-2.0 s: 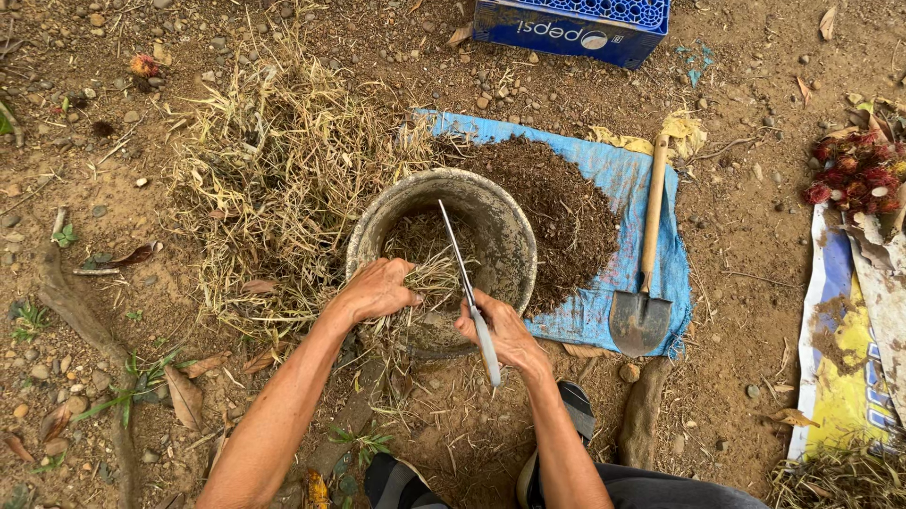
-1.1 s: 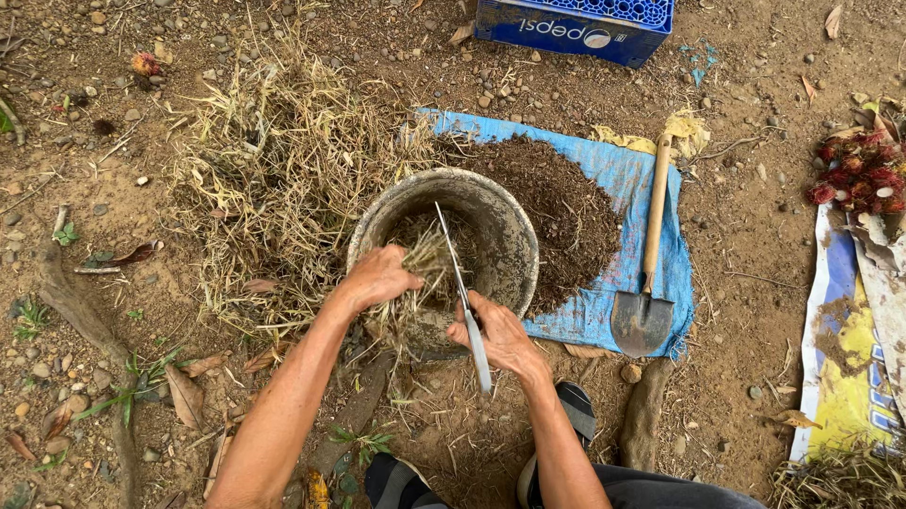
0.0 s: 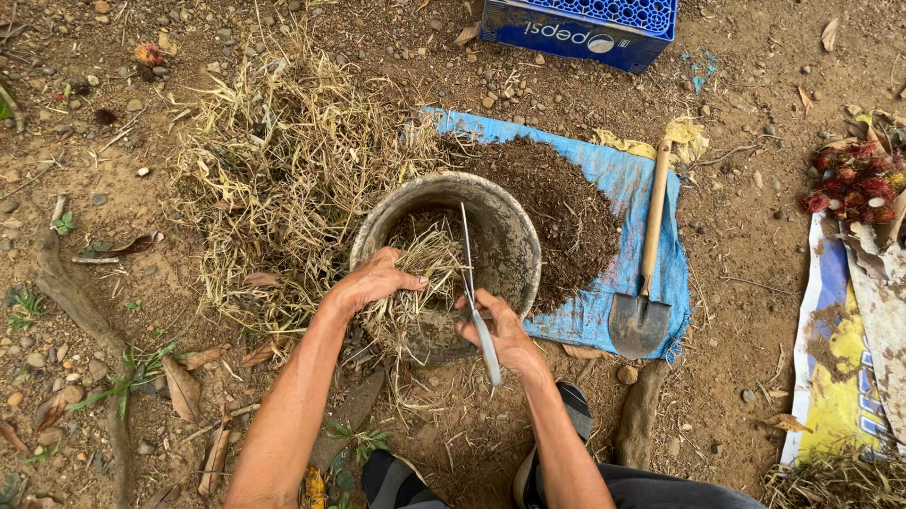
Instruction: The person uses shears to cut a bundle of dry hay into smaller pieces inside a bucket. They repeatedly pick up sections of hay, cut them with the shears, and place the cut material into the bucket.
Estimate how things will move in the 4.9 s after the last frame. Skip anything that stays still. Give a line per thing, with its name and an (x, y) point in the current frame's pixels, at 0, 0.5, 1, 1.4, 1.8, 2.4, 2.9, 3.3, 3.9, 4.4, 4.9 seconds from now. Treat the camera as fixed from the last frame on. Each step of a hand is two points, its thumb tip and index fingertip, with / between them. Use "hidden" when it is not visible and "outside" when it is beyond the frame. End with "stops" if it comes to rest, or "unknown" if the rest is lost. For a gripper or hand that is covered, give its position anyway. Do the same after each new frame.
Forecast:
bundle of dry hay: (406, 284) (400, 262) (398, 261) (410, 286) (410, 296) (408, 299) (404, 289) (394, 265) (397, 287) (404, 295) (399, 271)
left hand: (426, 285)/(401, 257) (420, 262)/(375, 234) (417, 261)/(378, 232) (432, 285)/(403, 250) (435, 299)/(412, 264) (434, 306)/(415, 270) (429, 289)/(405, 256) (416, 264)/(399, 249) (427, 286)/(405, 257) (431, 299)/(412, 263) (421, 266)/(397, 250)
right hand: (452, 327)/(459, 310) (456, 314)/(457, 320) (450, 338)/(465, 332) (453, 328)/(474, 330) (455, 325)/(468, 325) (455, 327)/(471, 327) (457, 324)/(468, 326) (460, 349)/(468, 339) (448, 340)/(470, 336) (454, 329)/(468, 333) (477, 333)/(469, 331)

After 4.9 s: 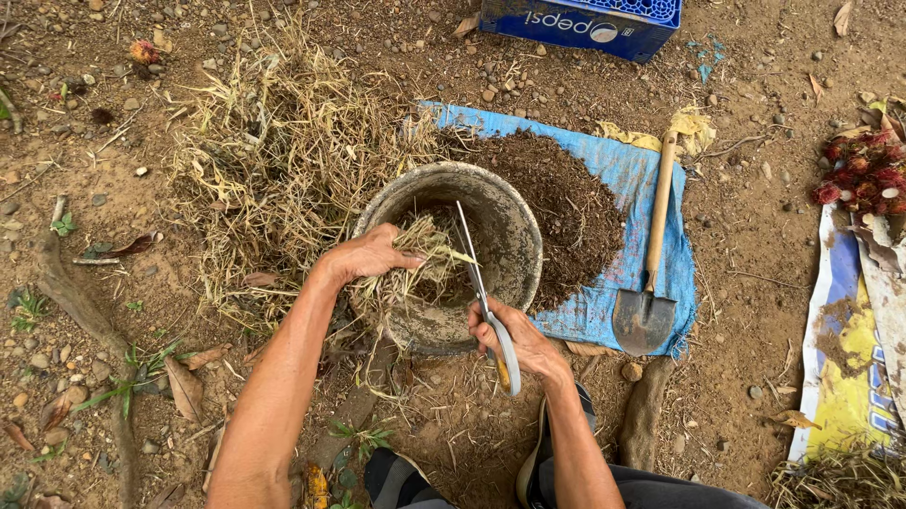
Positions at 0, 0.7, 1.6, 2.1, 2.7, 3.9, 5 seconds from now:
grey-handled shears: (481, 296) (452, 299) (464, 298) (465, 294) (459, 296) (471, 300) (460, 302)
bundle of dry hay: (401, 269) (401, 273) (397, 285) (399, 290) (398, 282) (394, 276) (410, 289)
left hand: (422, 264)/(398, 247) (426, 266)/(392, 252) (425, 287)/(392, 243) (428, 291)/(401, 252) (430, 272)/(405, 255) (424, 274)/(392, 235) (443, 284)/(413, 244)
right hand: (478, 331)/(471, 329) (431, 341)/(467, 324) (446, 334)/(470, 332) (453, 325)/(464, 327) (441, 334)/(463, 324) (462, 340)/(460, 332) (444, 340)/(461, 333)

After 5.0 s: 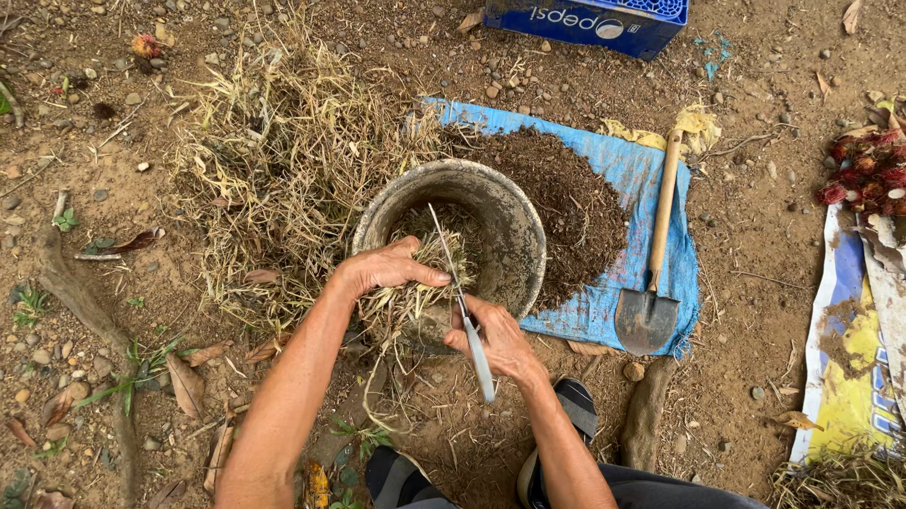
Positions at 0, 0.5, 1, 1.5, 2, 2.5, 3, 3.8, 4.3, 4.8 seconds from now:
bundle of dry hay: (411, 287) (403, 277) (407, 281) (409, 286) (410, 287) (409, 291) (404, 270) (427, 268) (432, 264) (413, 263)
left hand: (444, 282)/(414, 241) (431, 269)/(394, 231) (437, 277)/(405, 238) (439, 285)/(402, 242) (441, 278)/(407, 237) (443, 289)/(413, 253) (430, 267)/(404, 227) (443, 249)/(413, 233) (448, 245)/(404, 232) (436, 246)/(391, 220)
right hand: (445, 339)/(461, 332) (444, 339)/(469, 306) (453, 337)/(460, 307) (447, 330)/(461, 296) (444, 330)/(461, 326) (445, 338)/(457, 303) (440, 329)/(463, 303) (445, 317)/(464, 311) (457, 325)/(457, 309) (465, 325)/(459, 313)

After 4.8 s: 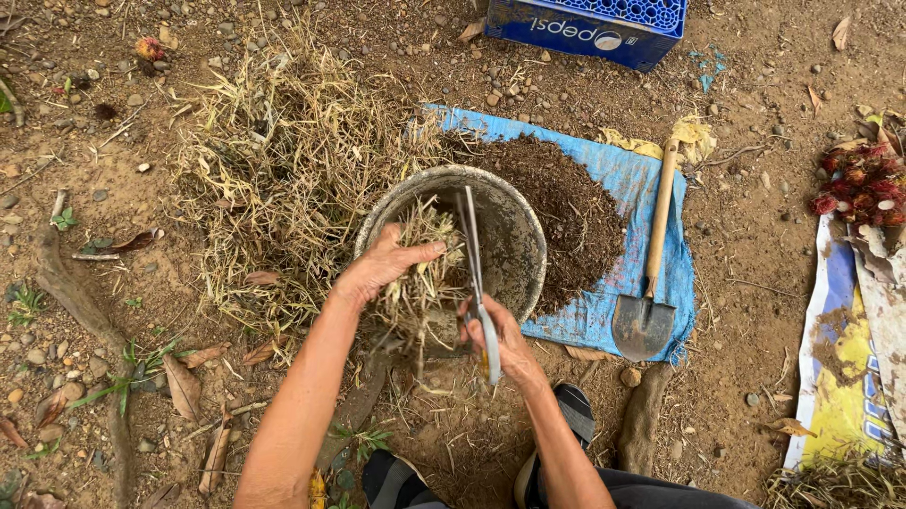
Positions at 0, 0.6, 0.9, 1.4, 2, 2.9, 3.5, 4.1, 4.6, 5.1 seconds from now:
grey-handled shears: (478, 293) (461, 298) (461, 296) (464, 293) (465, 291) (475, 293) (467, 291) (462, 292) (465, 286) (479, 291)
bundle of dry hay: (416, 266) (399, 274) (408, 287) (413, 298) (413, 298) (410, 265) (414, 273) (425, 273) (433, 274) (390, 268)
left hand: (440, 248)/(394, 223) (433, 268)/(398, 230) (442, 281)/(406, 255) (448, 292)/(424, 258) (450, 295)/(425, 253) (441, 251)/(414, 213) (446, 267)/(417, 216) (455, 287)/(418, 274) (461, 294)/(404, 273) (417, 255)/(360, 225)
right hand: (469, 327)/(461, 315) (452, 346)/(461, 317) (455, 347)/(467, 325) (461, 337)/(467, 323) (461, 329)/(467, 316) (467, 329)/(466, 324) (460, 330)/(475, 321) (452, 320)/(461, 328) (449, 315)/(468, 304) (473, 326)/(469, 316)

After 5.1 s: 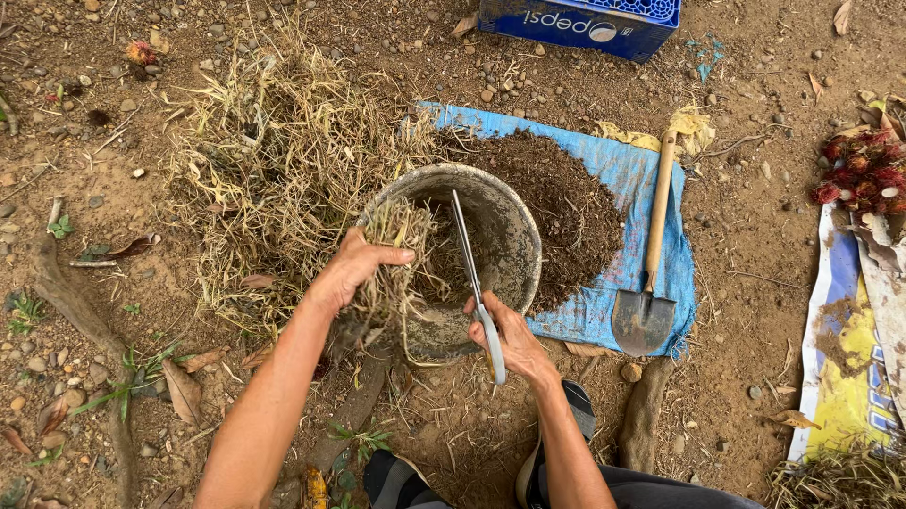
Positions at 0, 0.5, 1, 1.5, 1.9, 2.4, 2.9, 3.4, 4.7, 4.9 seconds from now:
bundle of dry hay: (388, 270) (390, 274) (400, 280) (397, 282) (403, 289) (406, 295) (406, 300) (410, 306) (404, 299) (397, 286)
left hand: (414, 256)/(358, 227) (415, 282)/(411, 274) (426, 281)/(410, 251) (428, 283)/(424, 281) (431, 288)/(426, 281) (433, 298)/(429, 294) (433, 305)/(427, 292) (435, 316)/(433, 312) (435, 305)/(422, 278) (427, 292)/(414, 274)
right hand: (471, 326)/(468, 316) (451, 349)/(465, 317) (473, 342)/(471, 328) (470, 336)/(479, 330) (463, 332)/(474, 328) (465, 333)/(474, 332) (465, 332)/(471, 331) (469, 337)/(469, 330) (468, 335)/(477, 321) (475, 333)/(481, 318)

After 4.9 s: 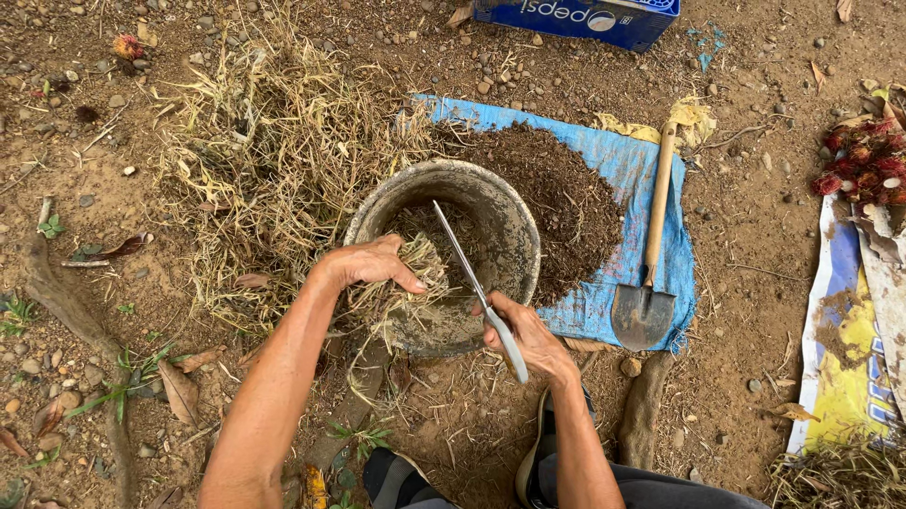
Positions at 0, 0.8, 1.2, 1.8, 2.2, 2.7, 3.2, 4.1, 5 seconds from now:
grey-handled shears: (480, 294) (461, 298) (458, 298) (457, 305) (455, 304) (459, 302) (452, 307) stops
bundle of dry hay: (392, 284) (398, 281) (400, 282) (402, 289) (395, 289) (408, 300) stops
left hand: (423, 291)/(410, 271) (429, 286)/(395, 229) (431, 283)/(400, 233) (431, 297)/(416, 274) (427, 291)/(418, 282) (443, 303)/(424, 258) (431, 300)/(417, 278) (429, 299)/(413, 281) (432, 309)/(422, 309)
right hand: (472, 332)/(477, 317) (455, 355)/(470, 318) (452, 354)/(468, 316) (446, 354)/(468, 326) (450, 351)/(472, 336) (442, 340)/(470, 322) (433, 356)/(458, 299) (432, 341)/(457, 327) (433, 350)/(458, 320)

